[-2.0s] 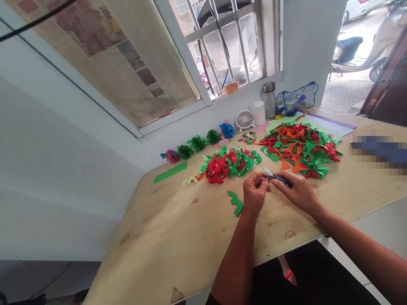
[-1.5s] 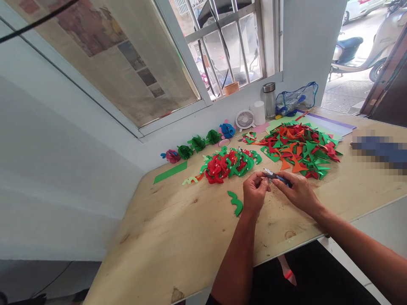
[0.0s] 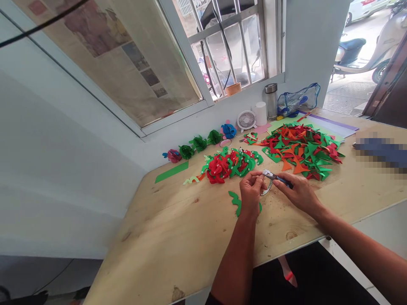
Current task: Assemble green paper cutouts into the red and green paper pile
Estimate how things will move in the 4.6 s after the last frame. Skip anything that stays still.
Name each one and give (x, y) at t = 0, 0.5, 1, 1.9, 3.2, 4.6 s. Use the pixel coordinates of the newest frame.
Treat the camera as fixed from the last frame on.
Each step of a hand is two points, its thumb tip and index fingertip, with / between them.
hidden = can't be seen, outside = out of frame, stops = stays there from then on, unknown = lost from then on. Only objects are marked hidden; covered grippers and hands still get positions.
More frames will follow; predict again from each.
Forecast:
thin roll of double-sided tape: (265, 183) (266, 183) (269, 176) (274, 179) stops
left hand: (265, 174)/(263, 175) (265, 174)/(265, 175) (262, 177)/(265, 169) (264, 176)/(266, 170) (268, 182)/(270, 179) (260, 179)/(254, 170)
right hand: (273, 182)/(273, 183) (275, 181)/(275, 182) (277, 179)/(281, 176) (279, 177)/(282, 173) (274, 183)/(276, 179) (271, 186)/(275, 180)

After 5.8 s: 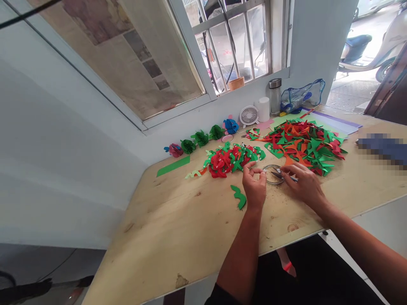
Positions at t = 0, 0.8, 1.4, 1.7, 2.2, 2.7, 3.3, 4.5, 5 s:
green wavy paper cutout: hidden hidden (258, 196) (258, 196) (258, 196) (257, 193) (255, 184) (247, 186) (242, 183)
left hand: (263, 173)/(256, 163) (267, 174)/(260, 164) (244, 167)/(240, 163) (246, 168)/(240, 163) (258, 200)/(244, 185) (256, 198)/(250, 181) (250, 184)/(238, 169) (244, 174)/(238, 167) (240, 175)/(233, 168)
right hand: (282, 173)/(280, 172) (278, 174)/(278, 177) (277, 178)/(275, 176) (276, 181)/(272, 177) (272, 187)/(266, 183) (273, 185)/(268, 180) (255, 173)/(253, 165) (247, 178)/(246, 169) (249, 176)/(247, 169)

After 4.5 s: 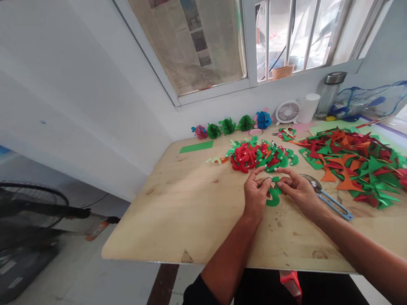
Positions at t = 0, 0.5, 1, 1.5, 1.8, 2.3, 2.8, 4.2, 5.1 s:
green wavy paper cutout: (273, 191) (268, 186) (263, 181) (264, 181) (264, 181) (262, 183) (261, 184) (274, 193) (278, 190)
left hand: (274, 177)/(266, 168) (267, 178)/(259, 167) (266, 178)/(257, 165) (265, 176)/(256, 166) (266, 177)/(256, 166) (266, 180)/(259, 167) (266, 180)/(258, 168) (267, 175)/(261, 168) (279, 181)/(268, 171)
right hand: (276, 183)/(274, 172) (279, 182)/(277, 173) (275, 185)/(269, 179) (275, 187)/(268, 177) (275, 186)/(267, 178) (277, 186)/(269, 180) (277, 188)/(267, 181) (276, 183)/(275, 191) (279, 180)/(280, 188)

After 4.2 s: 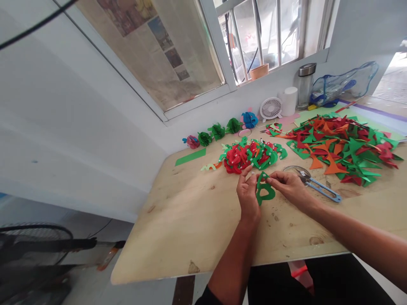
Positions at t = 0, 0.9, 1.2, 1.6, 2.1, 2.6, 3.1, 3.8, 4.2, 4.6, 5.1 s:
green wavy paper cutout: (265, 189) (268, 185) (268, 187) (271, 190) (271, 191) (271, 194) (266, 191) (256, 187) (258, 176) (259, 175) (263, 178)
left hand: (255, 173)/(251, 167) (268, 177)/(258, 168) (266, 178)/(255, 167) (268, 179)/(255, 167) (268, 179)/(256, 167) (269, 181)/(259, 168) (262, 178)/(255, 168) (254, 176)/(244, 166) (264, 178)/(252, 167) (263, 180)/(251, 167) (263, 182)/(253, 165)
right hand: (266, 179)/(267, 187) (267, 176)/(272, 183) (267, 177)/(270, 183) (270, 174)/(270, 172) (272, 177)/(268, 176) (271, 180)/(267, 180) (271, 178)/(270, 180) (264, 190)/(267, 192) (266, 182)/(269, 185) (265, 184)/(267, 187) (270, 183)/(269, 184)

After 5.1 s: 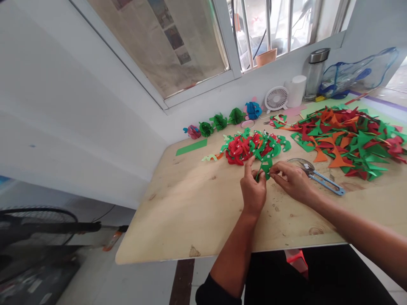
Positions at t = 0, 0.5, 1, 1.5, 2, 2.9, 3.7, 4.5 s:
green wavy paper cutout: (265, 169) (267, 171) (269, 174) (267, 170) (264, 168) (272, 169) (274, 173) (275, 169)
left hand: (266, 174)/(255, 156) (270, 176)/(261, 157) (271, 179)/(264, 158) (267, 177)/(259, 157) (267, 175)/(256, 159) (272, 172)/(257, 159) (277, 175)/(263, 160) (270, 170)/(257, 158)
right hand: (272, 175)/(271, 176) (271, 176)/(272, 179) (273, 175)/(275, 181) (272, 176)/(273, 175) (273, 171)/(271, 175) (273, 170)/(277, 175) (275, 164)/(280, 172) (279, 159)/(280, 168)

